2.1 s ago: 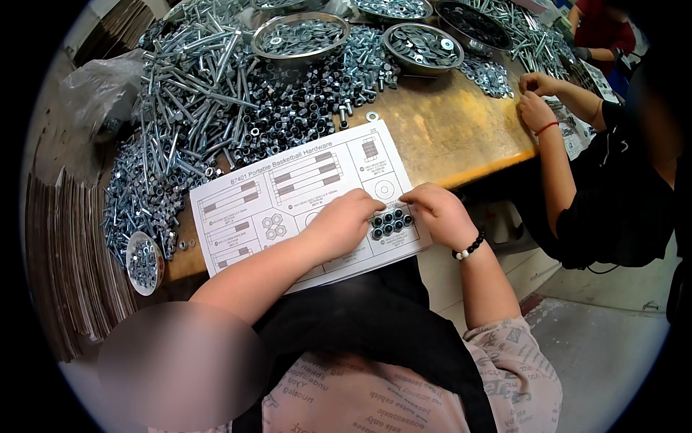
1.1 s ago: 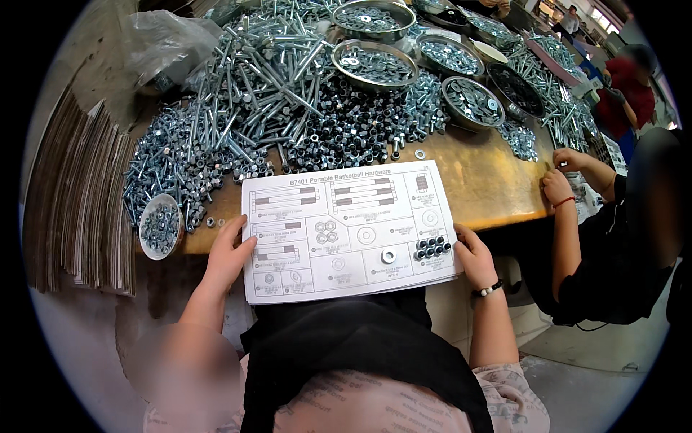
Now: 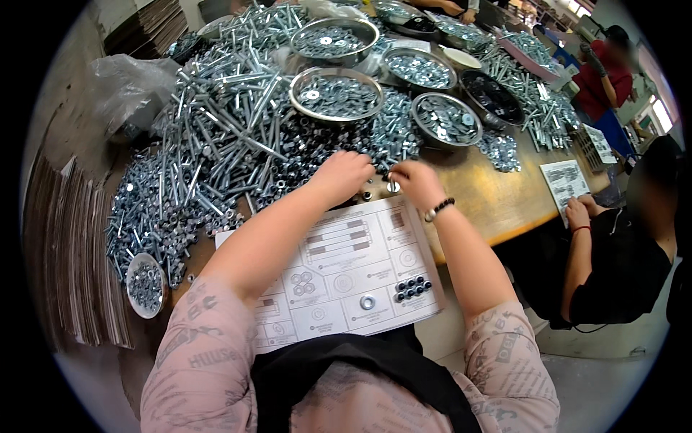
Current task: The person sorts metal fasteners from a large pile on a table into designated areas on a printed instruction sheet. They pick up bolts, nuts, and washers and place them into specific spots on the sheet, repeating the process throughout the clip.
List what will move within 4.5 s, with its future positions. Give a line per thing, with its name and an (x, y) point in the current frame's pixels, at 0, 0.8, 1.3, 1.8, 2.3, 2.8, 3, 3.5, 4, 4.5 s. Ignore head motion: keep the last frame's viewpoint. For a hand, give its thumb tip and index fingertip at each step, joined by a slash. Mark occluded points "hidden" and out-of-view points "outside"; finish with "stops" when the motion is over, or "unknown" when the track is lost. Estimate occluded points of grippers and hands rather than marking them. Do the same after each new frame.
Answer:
pair of short bolts: (391, 183) (395, 218) stops
bunch of long bolts: hidden hidden hidden hidden (222, 163) (244, 129) (240, 125) (209, 141) (324, 249) (318, 258)
bunch of long bolts: hidden hidden hidden hidden hidden (240, 82) (236, 83) (273, 120) (342, 189) (309, 238)
left hand: (363, 181)/(366, 177) (392, 232)/(391, 211) (396, 232)/(393, 209) (402, 232)/(398, 208) (243, 168)/(238, 148) (255, 143)/(260, 137) (247, 143)/(250, 138) (204, 150)/(207, 140) (316, 252)/(319, 241) (305, 262)/(302, 228)
right hand: (392, 177)/(391, 174) (400, 211)/(398, 206) (401, 212)/(398, 207) (411, 209)/(406, 202) (324, 151)/(321, 138) (277, 105)/(265, 100) (276, 104)/(269, 102) (292, 132)/(297, 119) (347, 195)/(351, 189) (335, 235)/(331, 225)

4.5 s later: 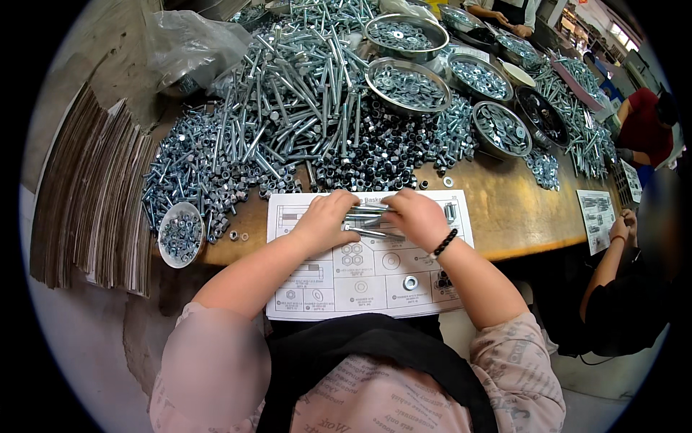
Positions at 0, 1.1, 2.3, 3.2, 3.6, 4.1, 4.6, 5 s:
bunch of long bolts: (374, 232) (399, 222) hidden (389, 224) stops
bunch of long bolts: (371, 210) (399, 209) (388, 213) stops
pair of silver hex nuts: hidden hidden hidden (257, 186) (355, 242) (355, 252) stops
pair of silver hex nuts: hidden hidden hidden (241, 185) (277, 209) (339, 247) (342, 248) (342, 255)
left hand: (355, 237)/(357, 203) (382, 237)/(380, 206) (209, 214)/(194, 190) (250, 194)/(250, 194) (271, 201)/(270, 193) (335, 261)/(337, 241) (338, 266)/(342, 250) (342, 265)/(348, 243)
right hand: (390, 214)/(387, 205) (432, 191)/(417, 184) (321, 189)/(318, 184) (267, 190)/(267, 186) (360, 248)/(353, 236) (374, 266)/(363, 256) (364, 270)/(360, 246) (360, 269)/(372, 261)

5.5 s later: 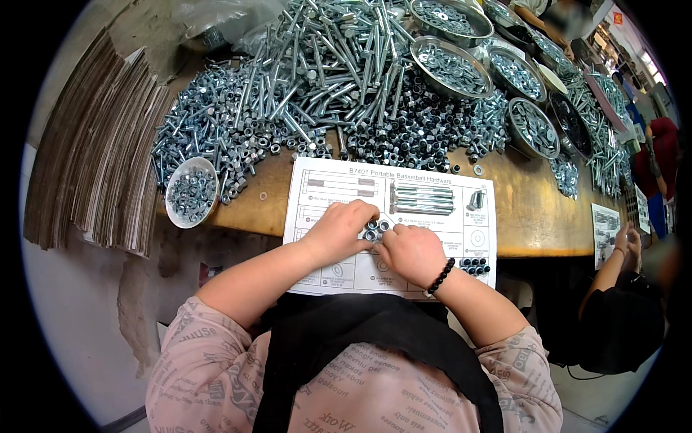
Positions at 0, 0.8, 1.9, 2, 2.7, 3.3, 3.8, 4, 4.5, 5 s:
pair of medium bolts: hidden hidden hidden hidden (285, 143) (330, 241) (327, 243) (320, 243) stops
left hand: (369, 244)/(374, 218) (377, 247)/(381, 217) (190, 151)/(198, 142) (191, 151)/(198, 143) (270, 144)/(270, 126) (324, 241)/(330, 220) (313, 253)/(319, 233) (257, 211)/(256, 196) (200, 191)/(198, 182) (309, 276)/(311, 264)
right hand: (379, 248)/(394, 244) (393, 250)/(392, 219) (396, 241)/(395, 220) (395, 242)/(395, 220) (335, 197)/(343, 147) (353, 257)/(354, 250) (356, 253)/(354, 241) (369, 250)/(365, 233) (429, 224)/(432, 209) (444, 226)/(446, 211)

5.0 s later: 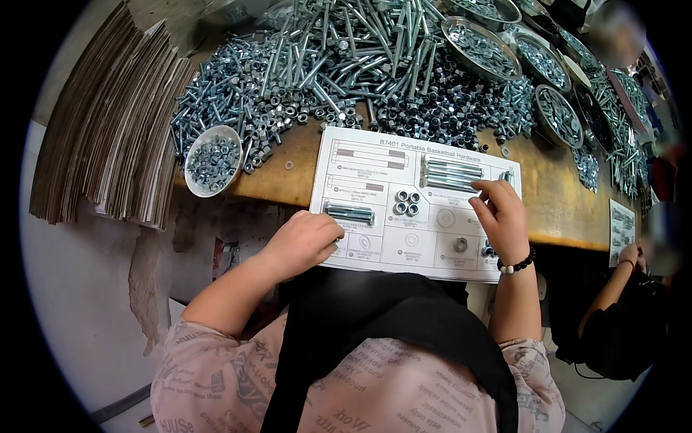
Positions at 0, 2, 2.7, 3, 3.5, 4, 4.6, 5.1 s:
large flat washers: hidden hidden hidden hidden hidden (560, 125) (554, 136) (504, 211)
right hand: (474, 202)/(477, 188) (514, 140)/(512, 140) (540, 137)/(538, 138) (544, 147)/(541, 144) (545, 151)/(549, 151) (555, 135)/(558, 129) (555, 134)/(552, 126) (501, 225)/(501, 214)

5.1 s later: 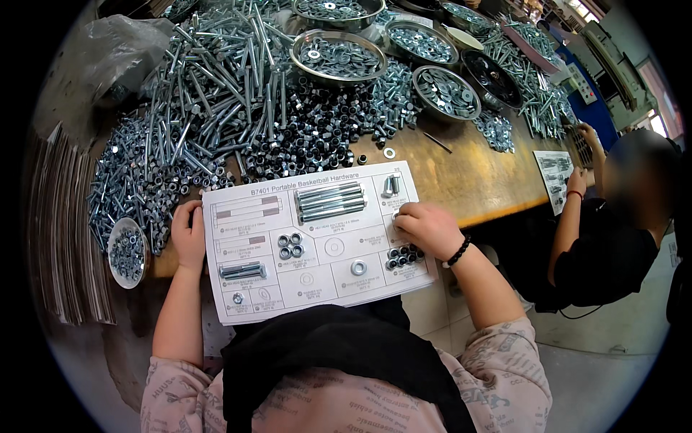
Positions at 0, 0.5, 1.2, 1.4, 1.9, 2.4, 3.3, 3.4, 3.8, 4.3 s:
printed instruction sheet: (318, 241) (318, 241) (318, 241) (318, 241) (314, 242) (318, 241) (336, 246) (339, 246) (415, 230) (469, 215)
pair of short bolts: (391, 185) (391, 185) (394, 185) (394, 182) (526, 173) stops
large flat washers: (398, 219) (403, 222) (531, 196) stops
left hand: (197, 210)/(198, 205) (198, 210)/(199, 204) (200, 209)/(201, 204) (201, 209)/(201, 204) (205, 206)/(203, 191) (208, 210)/(209, 192) (193, 206)/(194, 196) (193, 207)/(197, 195) (278, 194)/(286, 174) (378, 176)/(381, 158)
right hand: (404, 230)/(399, 219) (399, 231)/(396, 213) (389, 196)/(393, 173) (387, 191)/(395, 169) (393, 180)/(403, 164) (427, 270)/(430, 255) (424, 260)/(423, 242) (426, 260)/(424, 242) (489, 243)/(488, 233) (512, 243)/(509, 234)

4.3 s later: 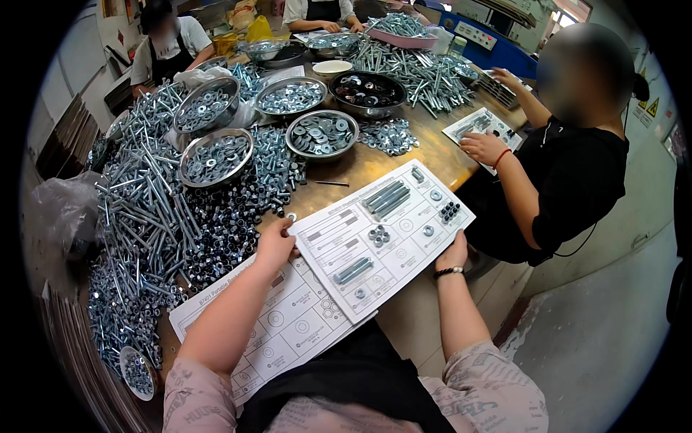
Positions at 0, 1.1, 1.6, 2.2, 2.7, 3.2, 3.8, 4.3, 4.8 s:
printed instruction sheet: (383, 234) (356, 227) stops
stack of silver washers: hidden hidden hidden (242, 147) (238, 136) (219, 247) (234, 306) (290, 286) (333, 270)
left hand: (293, 239)/(292, 222) (247, 325)/(236, 294) (250, 322)/(239, 292) (252, 322)/(240, 293) (252, 323)/(240, 292) (227, 306)/(206, 271) (241, 318)/(231, 289) (262, 326)/(256, 295) (237, 326)/(228, 304)
right hand: (460, 227)/(455, 219) (389, 181)/(387, 175) (296, 215)/(297, 206) (247, 147)/(242, 146) (238, 141)/(238, 137) (219, 242)/(214, 242) (238, 307)/(233, 307) (292, 300)/(283, 285) (340, 277)/(338, 269)

